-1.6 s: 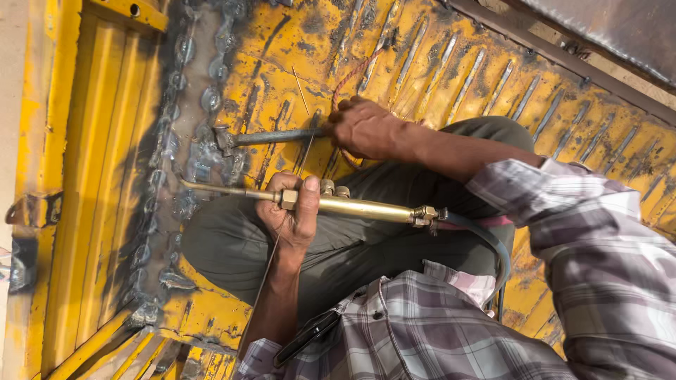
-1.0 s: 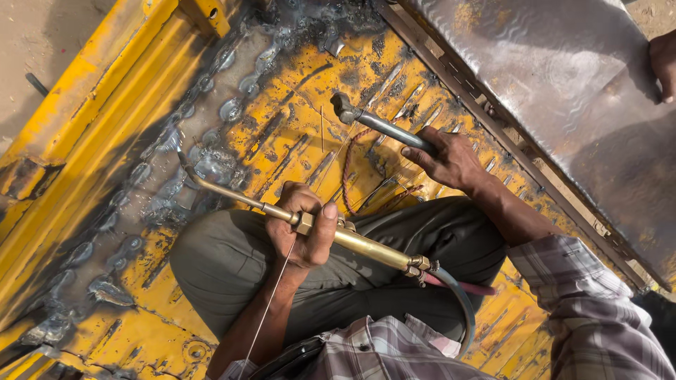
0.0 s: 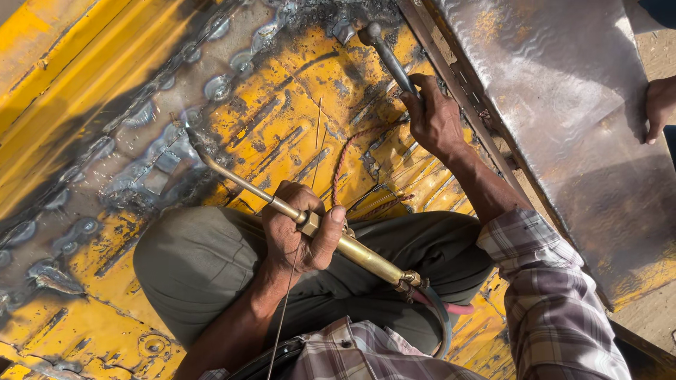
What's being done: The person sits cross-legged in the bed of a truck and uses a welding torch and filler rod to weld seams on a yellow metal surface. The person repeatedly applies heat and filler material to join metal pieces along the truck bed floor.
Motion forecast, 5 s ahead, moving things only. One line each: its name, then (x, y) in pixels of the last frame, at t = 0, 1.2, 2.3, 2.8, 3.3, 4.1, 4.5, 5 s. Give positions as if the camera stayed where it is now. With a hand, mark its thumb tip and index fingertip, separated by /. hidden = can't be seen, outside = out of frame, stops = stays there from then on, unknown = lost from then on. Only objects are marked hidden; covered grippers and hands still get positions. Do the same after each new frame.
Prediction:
brass welding torch: (340, 244) (338, 256) (334, 240) (337, 247) (336, 238) (408, 230) (499, 152) (439, 101)
thin filler rod: (293, 269) (298, 269) (300, 260) (305, 261) (304, 261) (387, 234) (234, 62) (231, 78)
steel-handled hammer: (395, 68) (378, 71) (385, 38) (363, 63) (369, 50) (457, 90) stops
left hand: (342, 211)/(316, 226) (340, 213)/(316, 231) (338, 207)/(304, 220) (339, 206)/(305, 224) (339, 211)/(308, 223) (420, 213)/(390, 220) (338, 84)/(343, 77) (321, 50)/(318, 42)
right hand: (405, 96)/(410, 81) (405, 93)/(393, 60) (394, 79)/(396, 47) (374, 92)/(369, 59) (389, 91)/(388, 59) (412, 275)/(425, 220) (488, 174)/(503, 148) (430, 111)/(444, 108)

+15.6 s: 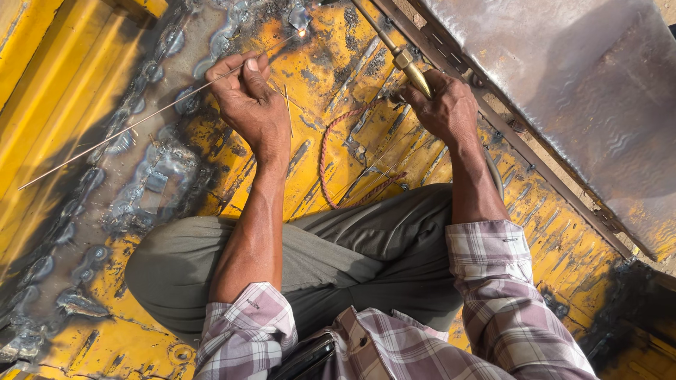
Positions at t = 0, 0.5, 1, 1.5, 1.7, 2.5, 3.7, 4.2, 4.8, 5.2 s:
brass welding torch: (411, 72) (399, 84) (398, 83) (406, 78) (407, 77) (401, 75) stops
thin filler rod: (162, 110) (170, 104) (170, 104) (172, 108) (184, 107) (217, 105) (242, 94) (230, 112) (239, 106) (239, 115)
left hand: (254, 66)/(242, 60) (256, 62)/(247, 59) (256, 62)/(248, 58) (257, 63)/(249, 57) (264, 61)/(257, 55) (280, 53)/(277, 47) (285, 58)/(282, 52) (287, 58)/(284, 57) (288, 60)/(285, 58) (289, 64)/(288, 58)
right hand: (400, 92)/(412, 87) (392, 104)/(404, 96) (392, 104)/(404, 98) (397, 99)/(409, 94) (398, 94)/(412, 88) (393, 93)/(405, 85) stops

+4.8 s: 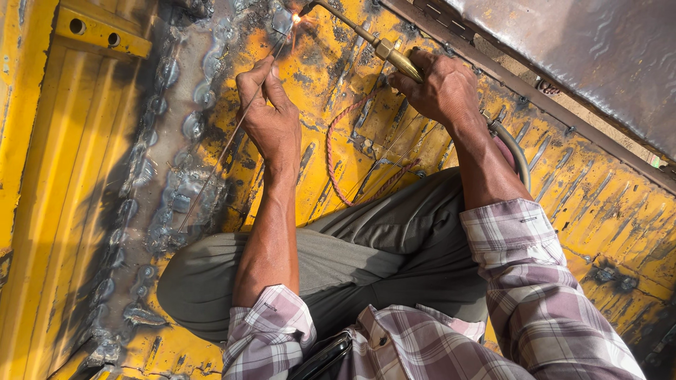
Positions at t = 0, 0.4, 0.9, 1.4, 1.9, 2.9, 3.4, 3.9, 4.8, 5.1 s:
brass welding torch: (396, 59) (399, 57) (399, 60) (400, 58) (400, 59) (399, 57) (405, 49) (449, 144) (355, 200) (346, 195)
thin filler rod: (237, 127) (239, 135) (240, 134) (240, 123) (234, 126) (232, 123) (213, 137) (241, 177) (287, 244) (289, 260)
steel-handled hammer: (450, 65) (450, 65) (450, 65) (450, 65) (450, 65) (450, 65) (450, 65) (450, 65) (483, 42) (472, 12)
right hand: (391, 79)/(406, 69) (394, 79)/(410, 65) (394, 82)/(410, 70) (396, 80)/(411, 66) (395, 80)/(410, 67) (396, 79)/(408, 67) (402, 70)/(413, 63) (456, 187)/(476, 143) (475, 66)/(489, 62) (450, 39)/(456, 14)

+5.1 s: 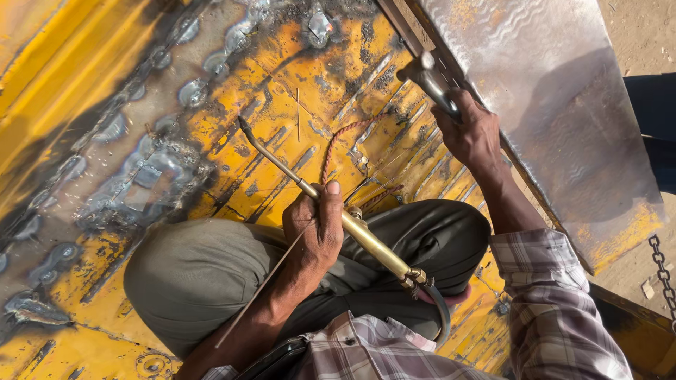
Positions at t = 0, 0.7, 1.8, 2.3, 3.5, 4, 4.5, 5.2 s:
brass welding torch: (344, 221) (347, 222) (345, 219) (332, 206) (340, 231) (397, 217) (448, 104) (415, 91)
thin filler rod: (266, 282) (288, 285) (299, 277) (298, 243) (312, 240) (418, 212) (194, 117) (165, 114)
steel-handled hammer: (440, 95) (365, 29) (340, 40) (325, 35) (383, 79) (412, 113) stops
left hand: (339, 188)/(342, 207) (341, 187)/(340, 206) (338, 187)/(335, 213) (332, 184)/(331, 204) (332, 204)/(330, 215) (395, 203)/(378, 197) (263, 75)/(253, 63) (250, 60)/(238, 60)
right hand: (436, 109)/(446, 92) (369, 56)/(369, 23) (355, 67)/(343, 37) (347, 73)/(331, 42) (388, 103)/(388, 75) (392, 251)/(408, 207) (436, 125)/(447, 117) (404, 106)/(417, 99)

